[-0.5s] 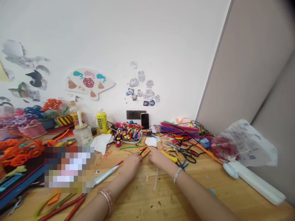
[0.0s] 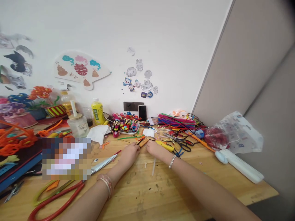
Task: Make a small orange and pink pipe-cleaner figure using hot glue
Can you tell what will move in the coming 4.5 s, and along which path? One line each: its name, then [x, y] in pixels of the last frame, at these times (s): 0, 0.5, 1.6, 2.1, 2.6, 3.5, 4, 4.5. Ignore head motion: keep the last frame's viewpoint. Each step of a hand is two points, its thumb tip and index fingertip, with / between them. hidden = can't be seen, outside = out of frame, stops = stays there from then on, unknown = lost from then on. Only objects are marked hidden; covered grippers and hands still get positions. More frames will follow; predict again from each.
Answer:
orange utility knife: [143, 142] [142, 143] [141, 143] [143, 143] [141, 142] [142, 143] [138, 136] [138, 136]
right hand: [148, 148]/[147, 151] [147, 146]/[147, 148] [147, 148]/[148, 146] [145, 150]/[147, 149] [146, 149]/[148, 150] [150, 125]/[151, 126] [147, 141]/[148, 140] [144, 145]/[144, 145]

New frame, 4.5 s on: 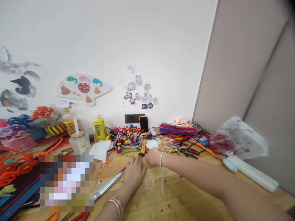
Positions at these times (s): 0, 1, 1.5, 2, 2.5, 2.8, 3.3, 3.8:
black-handled scissors: [185, 151] [185, 151] [185, 151] [185, 151] [185, 151] [185, 151] [188, 149] [185, 132]
left hand: [144, 166]/[142, 158] [144, 165]/[142, 158] [141, 163]/[142, 163] [139, 159]/[140, 162] [139, 159]/[141, 162] [142, 160]/[141, 165] [144, 172]/[142, 163] [162, 187]/[162, 169]
right hand: [149, 158]/[149, 158] [156, 154]/[155, 154] [198, 158]/[194, 155] [192, 155]/[188, 152] [193, 155]/[189, 150] [192, 155]/[189, 151] [193, 155]/[191, 146] [188, 139]/[188, 126]

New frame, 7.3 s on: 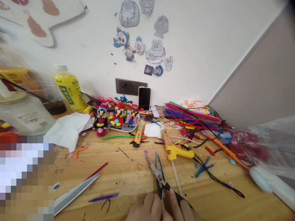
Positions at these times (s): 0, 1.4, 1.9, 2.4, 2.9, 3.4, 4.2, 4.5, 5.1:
black-handled scissors: hidden [167, 186] [165, 184] [162, 189] [171, 193] [173, 188] [173, 170] [173, 174] [179, 180]

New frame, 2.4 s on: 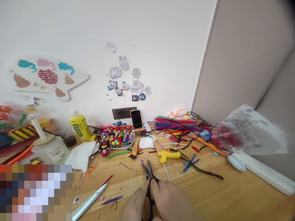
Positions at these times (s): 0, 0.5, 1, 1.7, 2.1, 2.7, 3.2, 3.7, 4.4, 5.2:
black-handled scissors: [150, 179] [150, 174] [154, 173] [159, 167] [159, 169] [160, 171] [182, 161] [186, 157] [191, 151] [195, 154]
left hand: [154, 218]/[150, 182] [176, 206]/[176, 185] [194, 208]/[188, 177] [204, 177]/[190, 163] [208, 183]/[191, 170] [191, 207]/[188, 199] [140, 162]/[141, 162] [140, 160]/[140, 163] [144, 169]/[144, 161] [150, 201]/[143, 178]
right hand: [159, 189]/[153, 187] [173, 186]/[166, 189] [178, 171]/[173, 174] [180, 151]/[178, 150] [181, 154]/[178, 154] [174, 174]/[169, 170] [182, 162]/[178, 165] [190, 162]/[181, 152] [194, 157]/[190, 147] [201, 157]/[198, 156]

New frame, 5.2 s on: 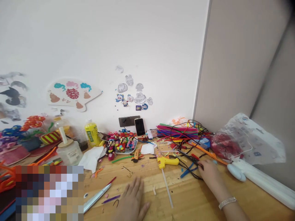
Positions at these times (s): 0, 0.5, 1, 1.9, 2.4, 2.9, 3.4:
black-handled scissors: [194, 161] [195, 161] [202, 166] stops
left hand: [148, 202]/[143, 181] [145, 185]/[146, 176] [142, 175]/[144, 178] [140, 179]/[141, 182] [132, 176]/[135, 179] [133, 175]/[135, 178] [141, 198]/[141, 181]
right hand: [200, 165]/[198, 164] [198, 166]/[195, 166] [187, 167]/[182, 169] [181, 171]/[177, 174] [181, 172]/[176, 175] stops

